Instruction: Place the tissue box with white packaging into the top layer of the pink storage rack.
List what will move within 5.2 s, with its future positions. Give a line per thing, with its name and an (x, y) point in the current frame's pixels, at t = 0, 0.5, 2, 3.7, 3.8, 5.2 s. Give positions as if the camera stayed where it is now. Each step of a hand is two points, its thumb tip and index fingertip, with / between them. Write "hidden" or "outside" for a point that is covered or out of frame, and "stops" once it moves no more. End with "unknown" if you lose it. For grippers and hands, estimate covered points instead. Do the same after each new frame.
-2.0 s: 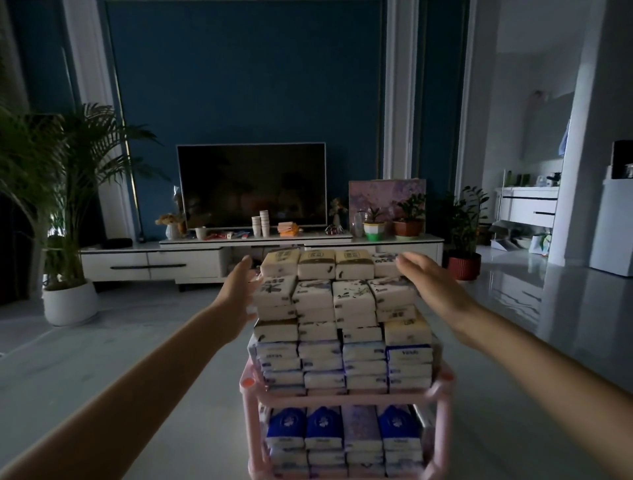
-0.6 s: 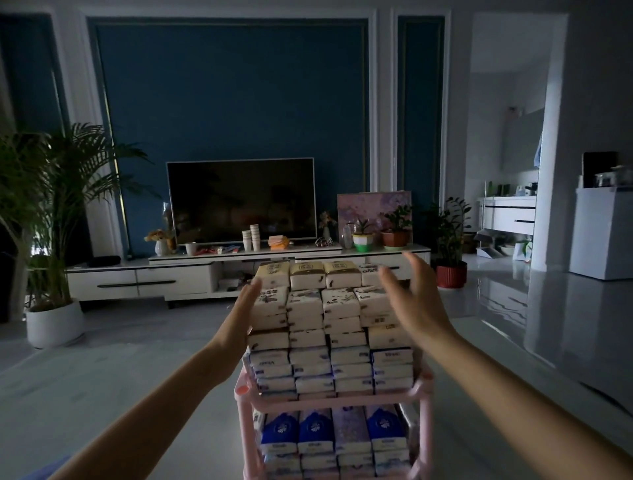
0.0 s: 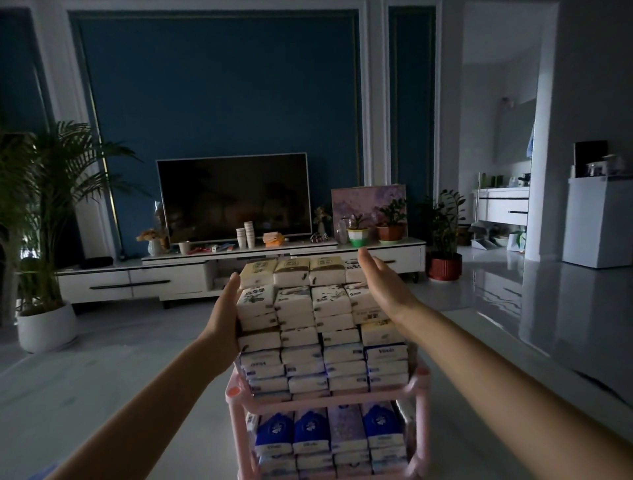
pink storage rack loaded with tissue packs: (327, 398) (327, 398) (313, 397) (328, 393) stops
blue floral tissue box with barcode: hidden hidden hidden outside outside (211, 416)
left hand: (243, 275)/(272, 287) (242, 255)/(268, 273) (267, 418)/(215, 411) outside outside unknown
right hand: (359, 245)/(361, 251) (363, 245)/(358, 253) (410, 409)/(380, 413) outside/(192, 455) outside/(147, 465) (219, 454)/(206, 363)

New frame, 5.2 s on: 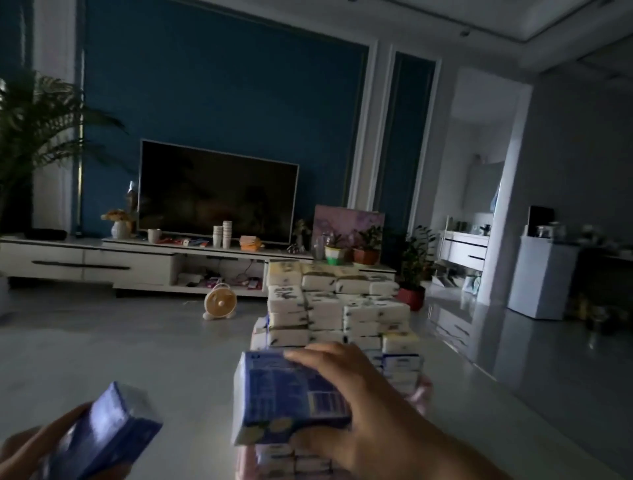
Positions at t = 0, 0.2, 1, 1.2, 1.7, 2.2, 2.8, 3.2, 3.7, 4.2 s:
blue floral tissue box with barcode: (292, 396) (382, 306) (357, 282) (353, 282) (368, 286) (353, 285) (291, 275) (307, 279) (313, 280) (313, 280)
blue floral tissue box: hidden (200, 330) (272, 261) (277, 265) (370, 239) (443, 266) (389, 279) (382, 290) (387, 289) (387, 289)
right hand: (280, 436)/(271, 346) (369, 340)/(367, 278) (350, 288)/(342, 260) (346, 288)/(338, 260) (385, 257)/(369, 210) (458, 262)/(447, 247) (404, 272)/(404, 253) (396, 280)/(393, 261) (414, 280)/(419, 248) (223, 455)/(190, 450)

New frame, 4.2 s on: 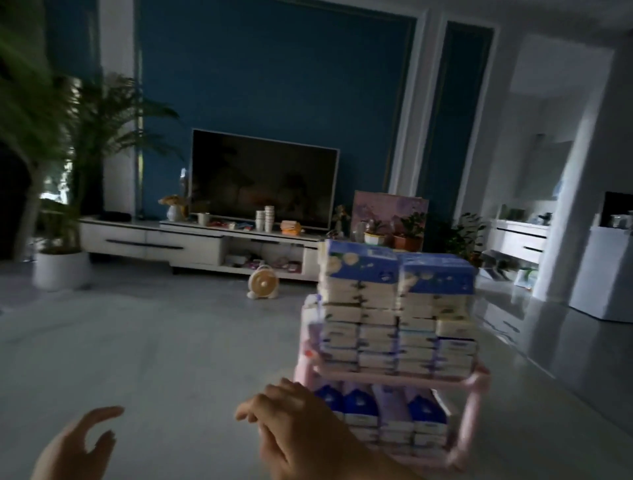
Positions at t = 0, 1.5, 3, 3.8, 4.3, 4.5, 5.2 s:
white tissue pack with black print: hidden hidden (186, 329) (333, 224) (333, 235) stops
white tissue pack with black print: hidden outside (276, 331) (381, 229) (371, 237) stops
left hand: (112, 436)/(123, 406) outside (206, 354)/(209, 286) (340, 229)/(338, 218) (324, 212)/(331, 247) (322, 204)/(331, 235) (316, 229)/(333, 251)
right hand: (266, 416)/(238, 409) outside (273, 375)/(271, 292) (376, 241)/(367, 218) (370, 240)/(365, 233) (374, 231)/(371, 225) (416, 241)/(409, 235)

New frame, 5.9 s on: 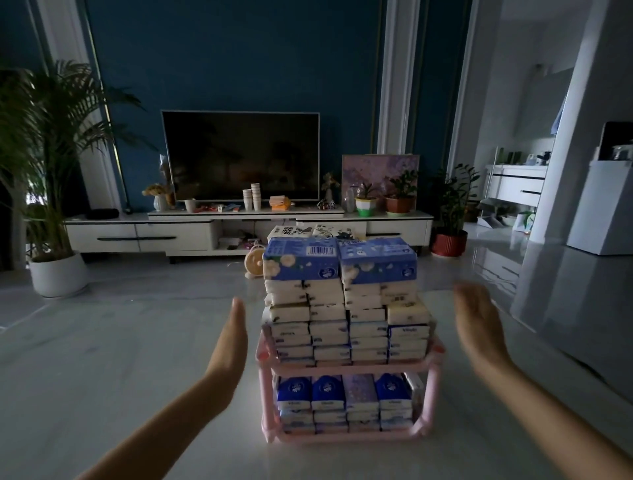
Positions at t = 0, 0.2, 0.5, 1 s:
pink storage rack loaded with tissue packs: (348, 364) (345, 364) (343, 358) (338, 340)
left hand: (237, 297)/(245, 297) (264, 337)/(288, 346) (269, 338)/(284, 337) (272, 320)/(288, 322)
right hand: (459, 280)/(448, 289) (434, 322)/(409, 335) (426, 323)/(410, 323) (414, 314)/(401, 305)

